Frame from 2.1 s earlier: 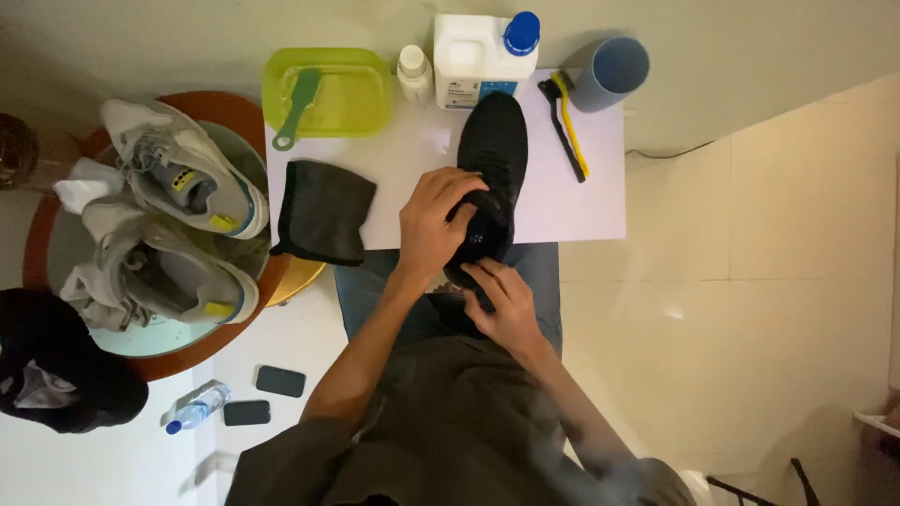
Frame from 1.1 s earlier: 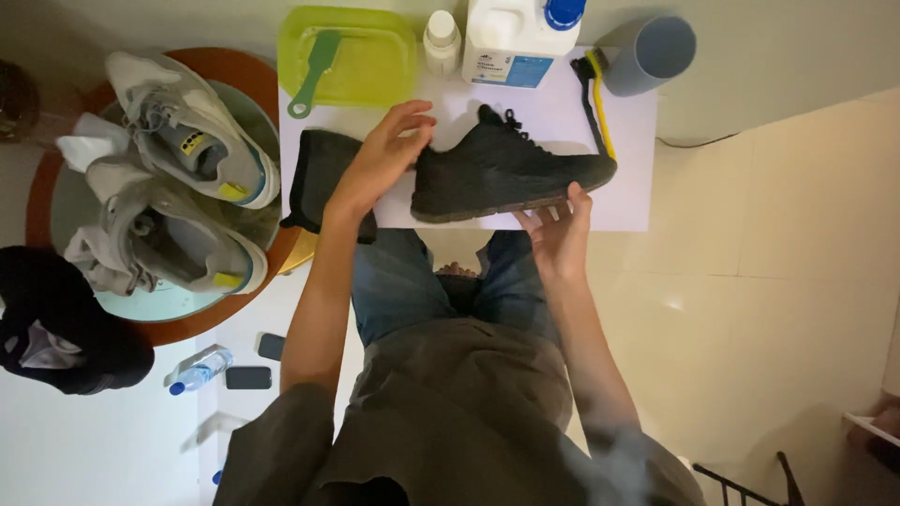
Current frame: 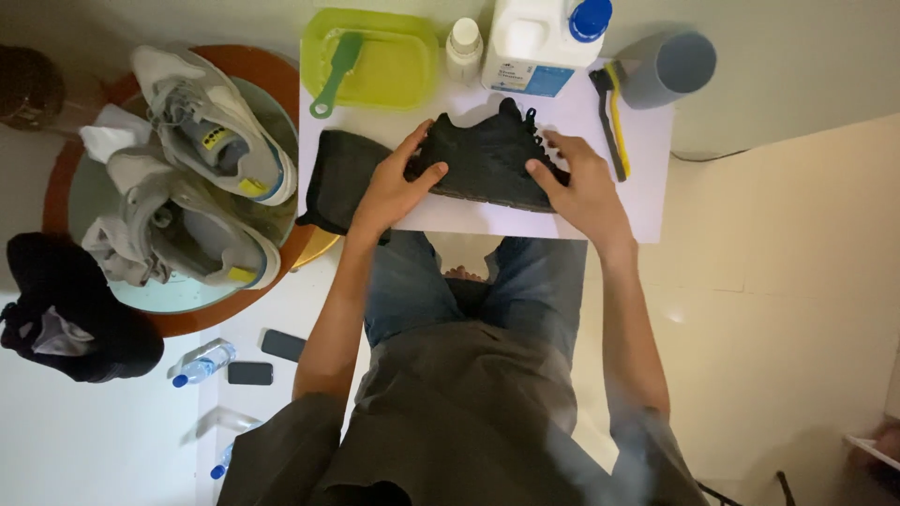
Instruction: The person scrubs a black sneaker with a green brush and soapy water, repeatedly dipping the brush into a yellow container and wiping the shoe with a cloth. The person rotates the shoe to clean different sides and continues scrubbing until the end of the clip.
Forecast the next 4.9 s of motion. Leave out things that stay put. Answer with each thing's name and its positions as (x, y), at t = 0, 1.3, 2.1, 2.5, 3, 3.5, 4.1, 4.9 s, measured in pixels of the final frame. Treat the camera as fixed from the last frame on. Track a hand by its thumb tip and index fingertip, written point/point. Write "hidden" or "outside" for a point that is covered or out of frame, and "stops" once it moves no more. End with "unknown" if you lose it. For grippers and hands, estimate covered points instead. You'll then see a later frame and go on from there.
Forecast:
green scrub brush: (337, 73) (357, 83) (347, 93) (317, 71) (316, 96) (329, 95) (402, 141) (408, 167)
left hand: (448, 164)/(428, 125) (358, 90)/(364, 68) (349, 84)/(357, 77) (319, 74)/(319, 61) (318, 101)/(312, 84) (328, 107)/(328, 97) (396, 135)/(389, 146) (400, 151)/(392, 152)
right hand: (527, 161)/(543, 132) (519, 152)/(531, 134) (506, 168)/(532, 105) (475, 122)/(471, 123) (472, 124)/(480, 133) (479, 97)/(486, 134) (488, 110)/(499, 147) (490, 117)/(495, 158)

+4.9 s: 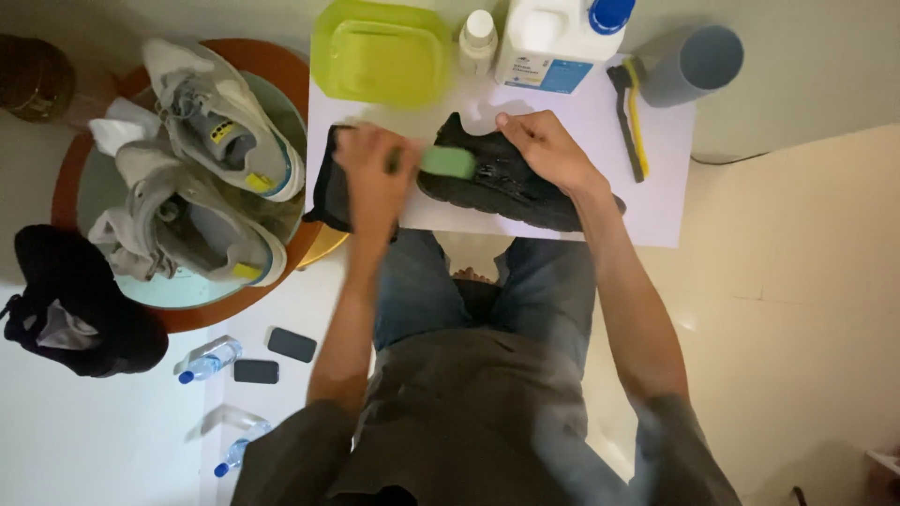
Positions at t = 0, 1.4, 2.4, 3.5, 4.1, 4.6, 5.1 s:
black sneaker: (509, 176) (511, 179) (507, 192) (501, 192) (501, 190) (498, 185) (519, 187)
green scrub brush: (425, 160) (503, 194) (463, 178) (413, 154) (424, 179) (441, 159) (500, 179)
left hand: (413, 147)/(405, 149) (495, 177)/(487, 187) (463, 157)/(447, 172) (399, 141)/(400, 164) (422, 157)/(406, 177) (435, 136)/(416, 154) (480, 153)/(483, 183)
right hand: (507, 113)/(511, 156) (503, 121)/(515, 157) (480, 122)/(496, 174) (476, 126)/(496, 171) (493, 136)/(478, 159) (506, 114)/(485, 145) (550, 91)/(490, 133)

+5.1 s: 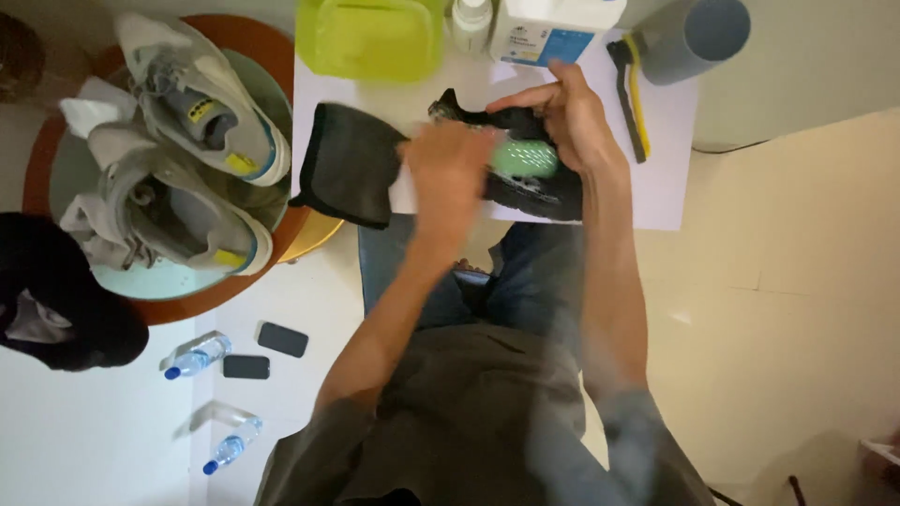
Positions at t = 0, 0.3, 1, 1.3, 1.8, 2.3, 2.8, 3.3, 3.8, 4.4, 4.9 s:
black sneaker: (520, 164) (521, 165) (516, 168) (516, 168) (517, 169) (518, 161) (523, 160) (526, 168) (512, 163) (502, 164) (501, 166)
green scrub brush: (501, 156) (471, 136) (513, 159) (503, 141) (502, 140) (469, 143) (507, 159) (475, 151) (491, 181) (478, 183) (448, 136)
left hand: (480, 128)/(483, 161) (453, 114)/(439, 132) (502, 132)/(490, 157) (484, 124)/(473, 137) (483, 115)/(476, 131) (467, 120)/(448, 149) (511, 137)/(493, 134) (476, 130)/(452, 147) (503, 151)/(476, 168) (491, 160)/(465, 166) (443, 101)/(426, 123)
right hand: (554, 61)/(490, 108) (556, 60)/(492, 110) (564, 56)/(493, 99) (561, 58)/(500, 109) (565, 61)/(497, 101) (527, 107)/(506, 111) (526, 102)/(518, 117) (535, 122)/(555, 151) (522, 110)/(532, 139) (501, 105)/(505, 130) (496, 105)/(497, 126)

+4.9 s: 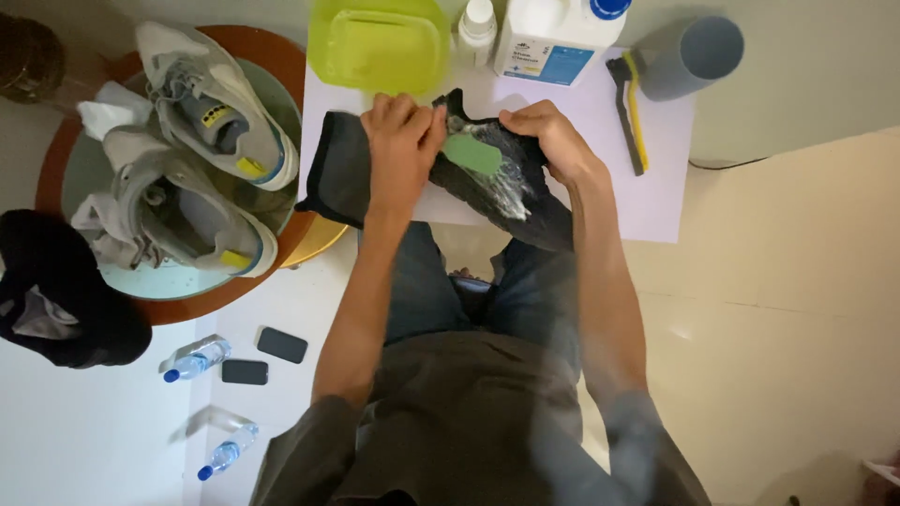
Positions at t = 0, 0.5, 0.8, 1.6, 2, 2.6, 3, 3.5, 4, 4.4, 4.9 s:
green scrub brush: (450, 146) (517, 196) (512, 190) (508, 179) (496, 172) (374, 47) (375, 48) (446, 121) (513, 189) (469, 142) (500, 184)
left hand: (446, 112)/(429, 133) (527, 149)/(509, 182) (511, 153)/(489, 182) (494, 131)/(490, 165) (464, 149)/(453, 168) (365, 27)/(359, 40) (365, 37)/(343, 72) (446, 89)/(428, 112) (528, 175)/(500, 171) (458, 108)/(442, 133) (504, 155)/(490, 164)
right hand: (497, 117)/(498, 137) (491, 125)/(498, 145) (493, 131)/(506, 151) (500, 139)/(503, 154) (493, 129)/(533, 138) (512, 132)/(513, 152) (500, 124)/(503, 142) (476, 113)/(487, 142) (489, 129)/(496, 142) (486, 128)/(491, 140) (492, 130)/(500, 140)

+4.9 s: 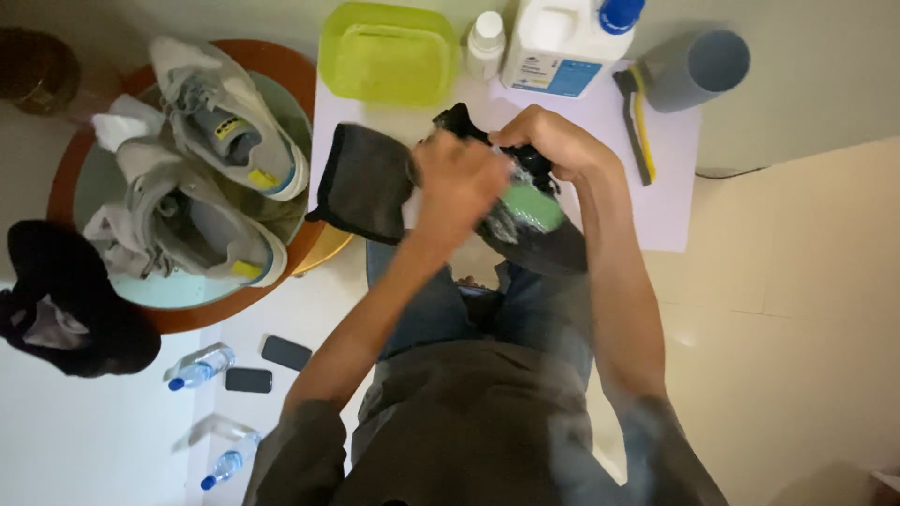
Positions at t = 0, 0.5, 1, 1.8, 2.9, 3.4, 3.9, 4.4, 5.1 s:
black sneaker: (506, 194) (505, 189) (512, 187) (513, 193) (506, 196) (523, 203) (528, 216) (527, 218) (514, 202)
green scrub brush: (509, 195) (451, 133) (492, 182) (492, 202) (435, 132) (472, 184) (472, 177) (473, 164) (450, 143)
left hand: (513, 167)/(499, 176) (432, 106)/(415, 138) (475, 151)/(468, 162) (449, 151)/(446, 151) (416, 101)/(413, 127) (467, 159)/(456, 144) (475, 140)/(459, 164) (475, 129)/(438, 152) (419, 112)/(435, 135)
right hand: (501, 142)/(509, 152) (515, 133)/(520, 146) (515, 132)/(518, 150) (510, 149)/(505, 149) (514, 146)/(512, 158) (527, 160)/(523, 170) (521, 180)/(551, 199) (528, 187)/(562, 192) (512, 132)/(517, 164)

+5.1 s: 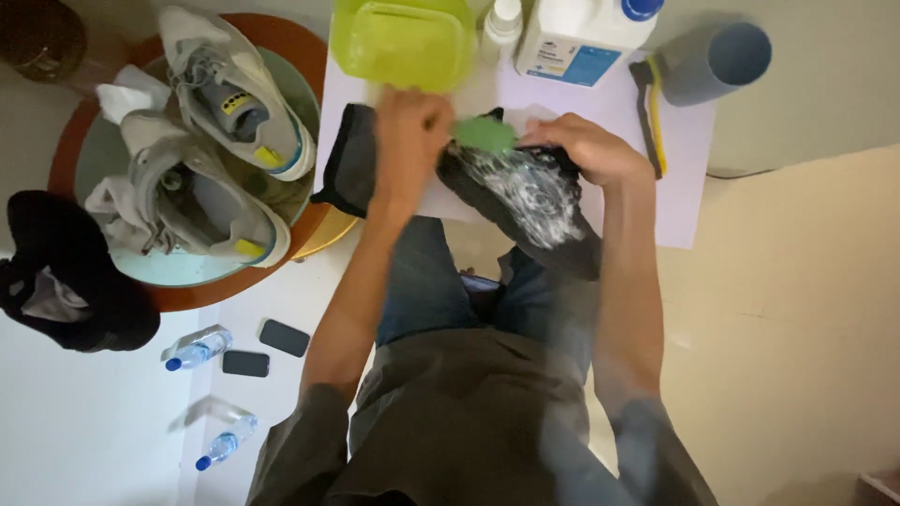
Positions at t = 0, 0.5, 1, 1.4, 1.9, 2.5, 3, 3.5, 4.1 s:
green scrub brush: (460, 131) (513, 182) (477, 167) (470, 146) (522, 205) (480, 178) (514, 234) (455, 160) (382, 34)
left hand: (430, 98)/(445, 123) (515, 146)/(495, 167) (467, 133)/(453, 139) (453, 108)/(440, 140) (528, 173)/(505, 190) (474, 156)/(464, 168) (522, 199)/(501, 218) (449, 127)/(440, 144) (360, 13)/(357, 46)
right hand: (523, 123)/(526, 155) (519, 98)/(496, 153) (511, 136)/(494, 143) (509, 140)/(493, 145) (516, 116)/(499, 136) (506, 153)/(495, 142) (508, 147)/(496, 133) (509, 141)/(498, 129) (517, 149)/(532, 167)

